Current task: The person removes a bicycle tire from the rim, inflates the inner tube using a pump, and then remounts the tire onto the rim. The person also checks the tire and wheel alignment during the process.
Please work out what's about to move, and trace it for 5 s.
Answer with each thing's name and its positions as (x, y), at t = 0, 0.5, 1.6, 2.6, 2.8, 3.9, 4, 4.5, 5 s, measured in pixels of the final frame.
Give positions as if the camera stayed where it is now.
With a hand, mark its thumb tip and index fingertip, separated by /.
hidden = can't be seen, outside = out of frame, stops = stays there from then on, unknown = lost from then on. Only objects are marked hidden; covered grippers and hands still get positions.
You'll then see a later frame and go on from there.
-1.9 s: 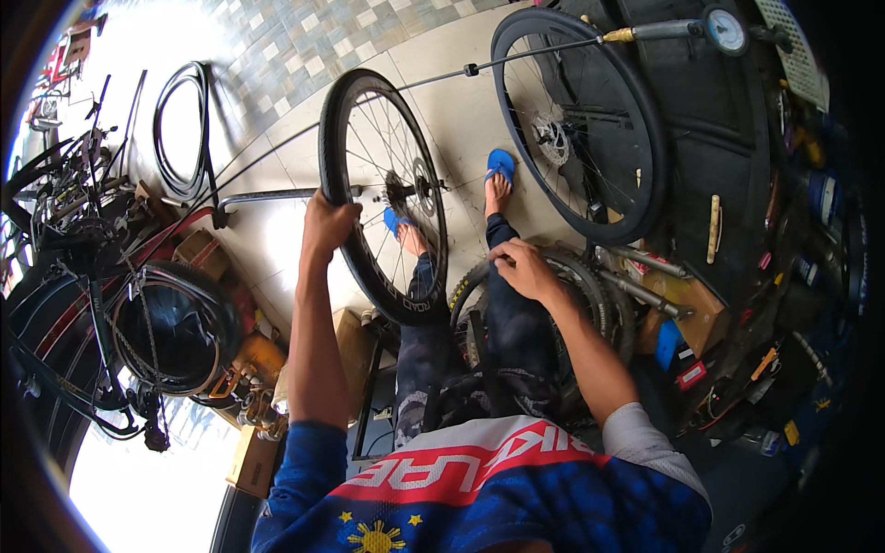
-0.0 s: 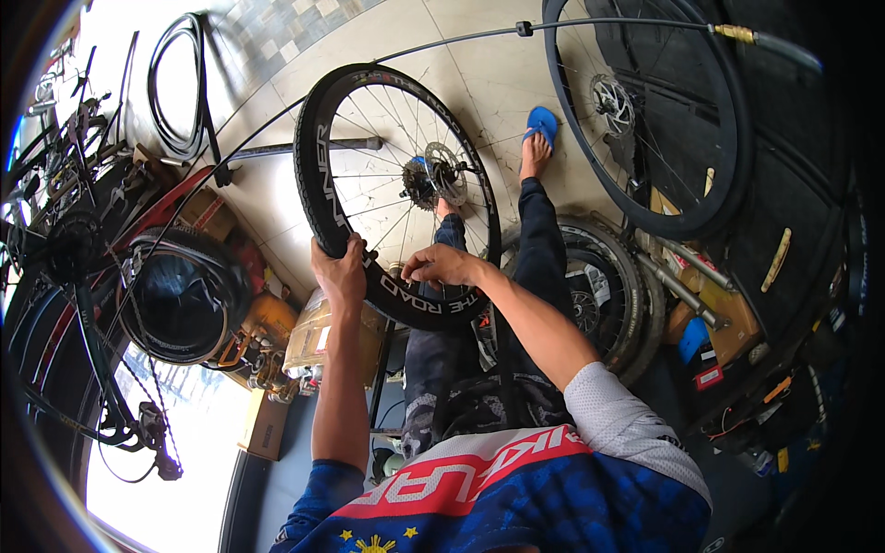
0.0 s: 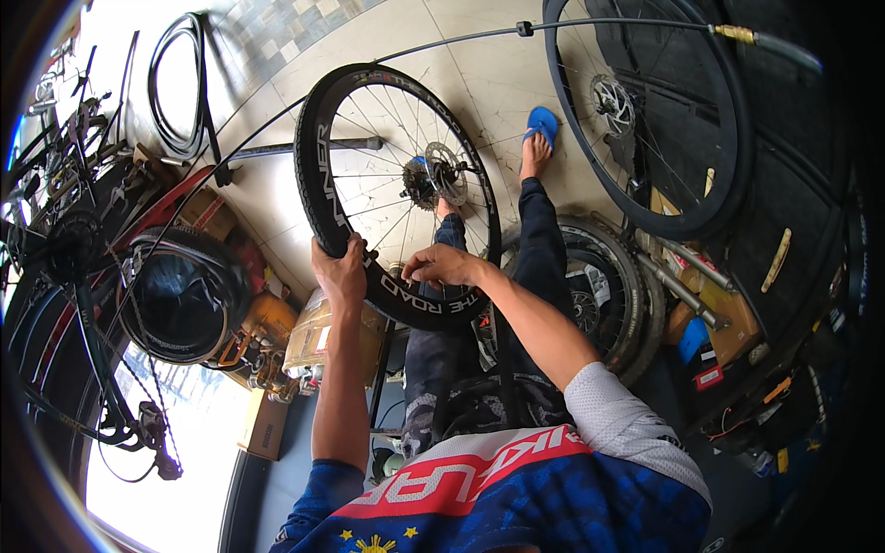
black rear bicycle wheel with white rim lettering: (398, 194) (399, 195) (401, 199) (403, 199) (404, 199) (414, 195) (417, 192) (427, 194) (414, 207)
tire inflator with pressure gauge and air hose: (788, 50) (788, 50) (788, 50) (788, 50) (788, 50) (788, 50) (788, 50) (753, 30) outside
left hand: (354, 235)/(340, 236) (357, 234)/(343, 237) (363, 240)/(346, 242) (365, 242)/(350, 243) (365, 241)/(350, 243) (370, 248)/(353, 247) (371, 247)/(353, 243) (378, 233)/(360, 230) (367, 243)/(362, 221)
right hand: (412, 279)/(404, 279) (405, 280)/(407, 284) (407, 281)/(420, 290) (407, 285)/(414, 288) (410, 288)/(416, 289) (414, 293)/(417, 291) (412, 292)/(414, 288) (762, 40)/(770, 46) unknown

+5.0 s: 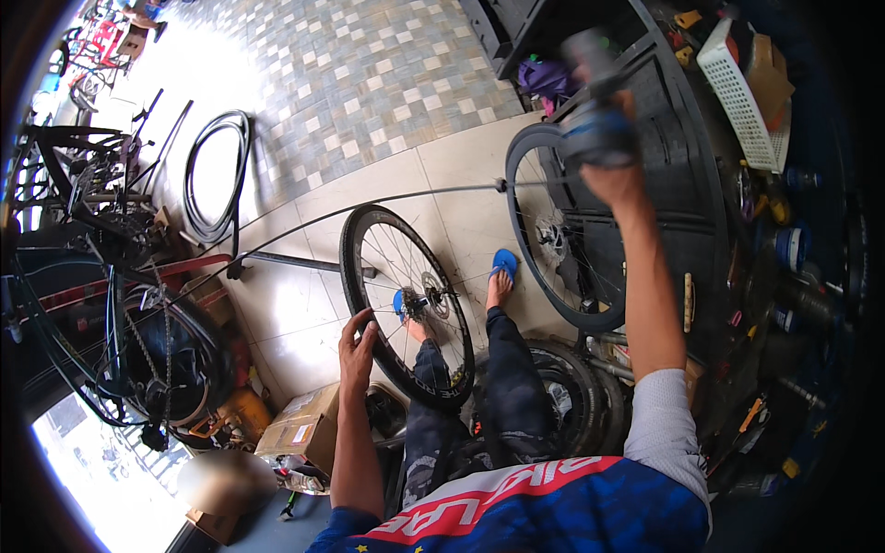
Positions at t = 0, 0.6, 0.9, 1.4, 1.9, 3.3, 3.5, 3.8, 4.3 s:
tire inflator with pressure gauge and air hose: (600, 127) (416, 333) (419, 343) (451, 346) (444, 367) (448, 350) stops
left hand: (373, 324)/(369, 311) (389, 356)/(378, 330) (389, 354)/(382, 339) (372, 347)/(360, 335) (370, 344)/(357, 336) (400, 350)/(408, 342) (397, 351)/(405, 346) stops
right hand: (570, 126)/(579, 98) (447, 313)/(417, 307) (452, 340)/(422, 314) (478, 351)/(473, 331) (473, 364)/(464, 350) (474, 350)/(460, 335) stops

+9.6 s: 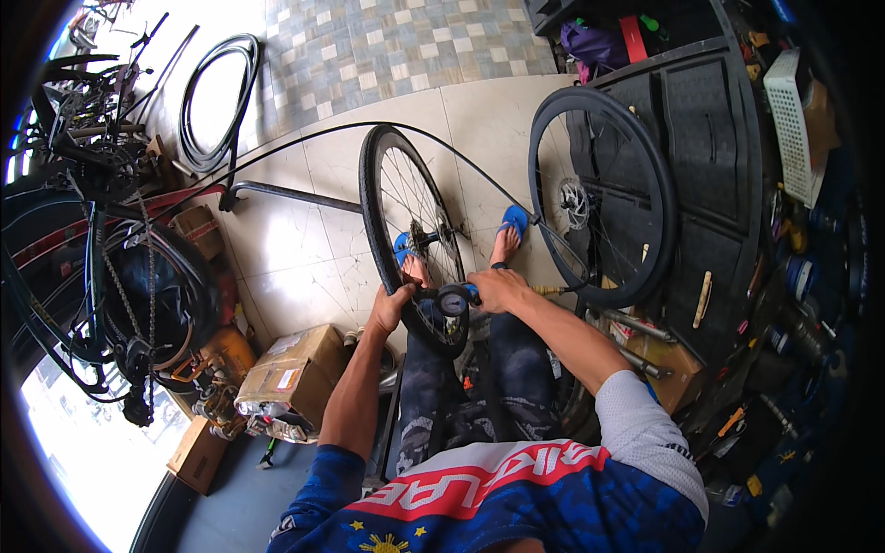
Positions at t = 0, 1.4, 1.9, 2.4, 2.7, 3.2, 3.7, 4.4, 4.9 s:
black rear bicycle wheel with white rim lettering: (415, 238) (415, 239) (420, 237) (439, 237) (441, 238) (436, 241) (409, 261) (394, 309) (385, 316)
tire inflator with pressure gauge and air hose: (455, 299) (457, 297) (460, 291) (653, 85) (735, 26) (706, 35) (703, 42) stops
left hand: (411, 286)/(414, 286) (411, 284)/(415, 285) (409, 280)/(410, 269) (397, 268)/(374, 273) (412, 259)/(392, 265) (425, 257)/(405, 262) (390, 305)/(381, 289) (392, 343)/(379, 330) (382, 344)/(366, 329)
right hand: (479, 306)/(475, 287) (480, 305)/(476, 285) (481, 295)/(479, 279) (611, 110)/(635, 100) (698, 25)/(708, 42) (683, 40)/(698, 57) (452, 261)/(431, 229) (437, 314)/(427, 303) (422, 323)/(415, 316)

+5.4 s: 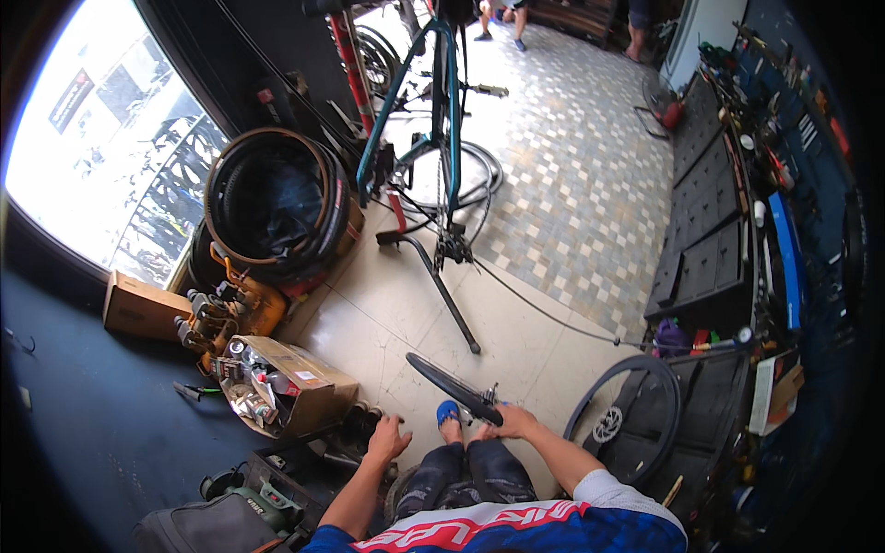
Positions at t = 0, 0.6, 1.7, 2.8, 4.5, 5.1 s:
black rear bicycle wheel with white rim lettering: (455, 390) (458, 391) (420, 335) (477, 422) (650, 386) (669, 380)
left hand: (412, 435)/(401, 419) (430, 420)/(423, 414) (387, 329)/(392, 326) (444, 410)/(451, 389) (626, 385)/(621, 369) (650, 380)/(648, 361)
right hand: (491, 432)/(492, 410) (485, 427)/(488, 412) (412, 367)/(431, 374) (553, 473)/(580, 470) (608, 366)/(618, 352) (635, 367)/(639, 352)

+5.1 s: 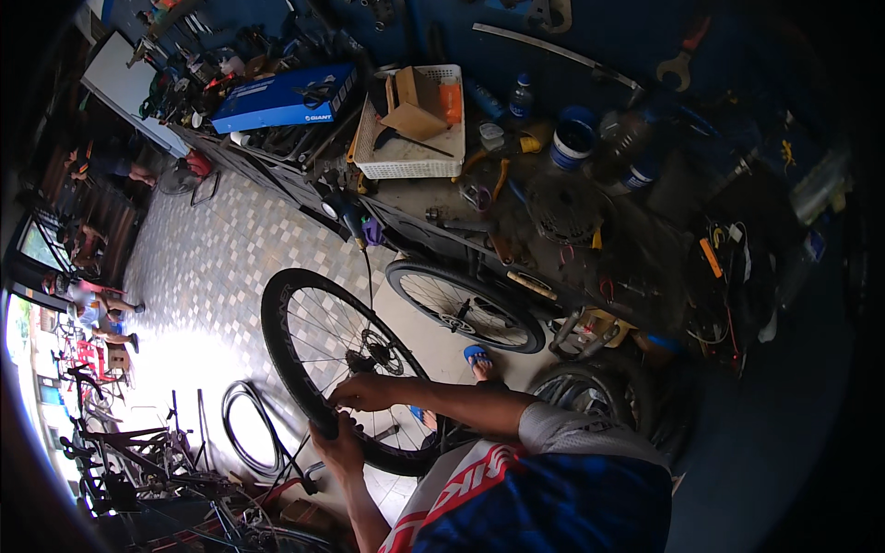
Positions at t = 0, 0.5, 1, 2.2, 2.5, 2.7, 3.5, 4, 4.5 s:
black rear bicycle wheel with white rim lettering: (354, 368) (357, 351) (357, 338) (355, 348) (344, 361) (337, 371) (332, 395) stops
left hand: (342, 414)/(327, 409) (354, 402)/(340, 402) (360, 392)/(349, 396) (365, 394)/(352, 401) (368, 419)/(347, 419) (376, 434)/(351, 432) (387, 456)/(367, 457) stops
right hand: (341, 407)/(327, 402) (349, 402)/(340, 391) (359, 363)/(357, 355) (471, 236)/(469, 232) (431, 265)/(420, 253) (374, 371)/(369, 373) (357, 435)/(368, 442) stops

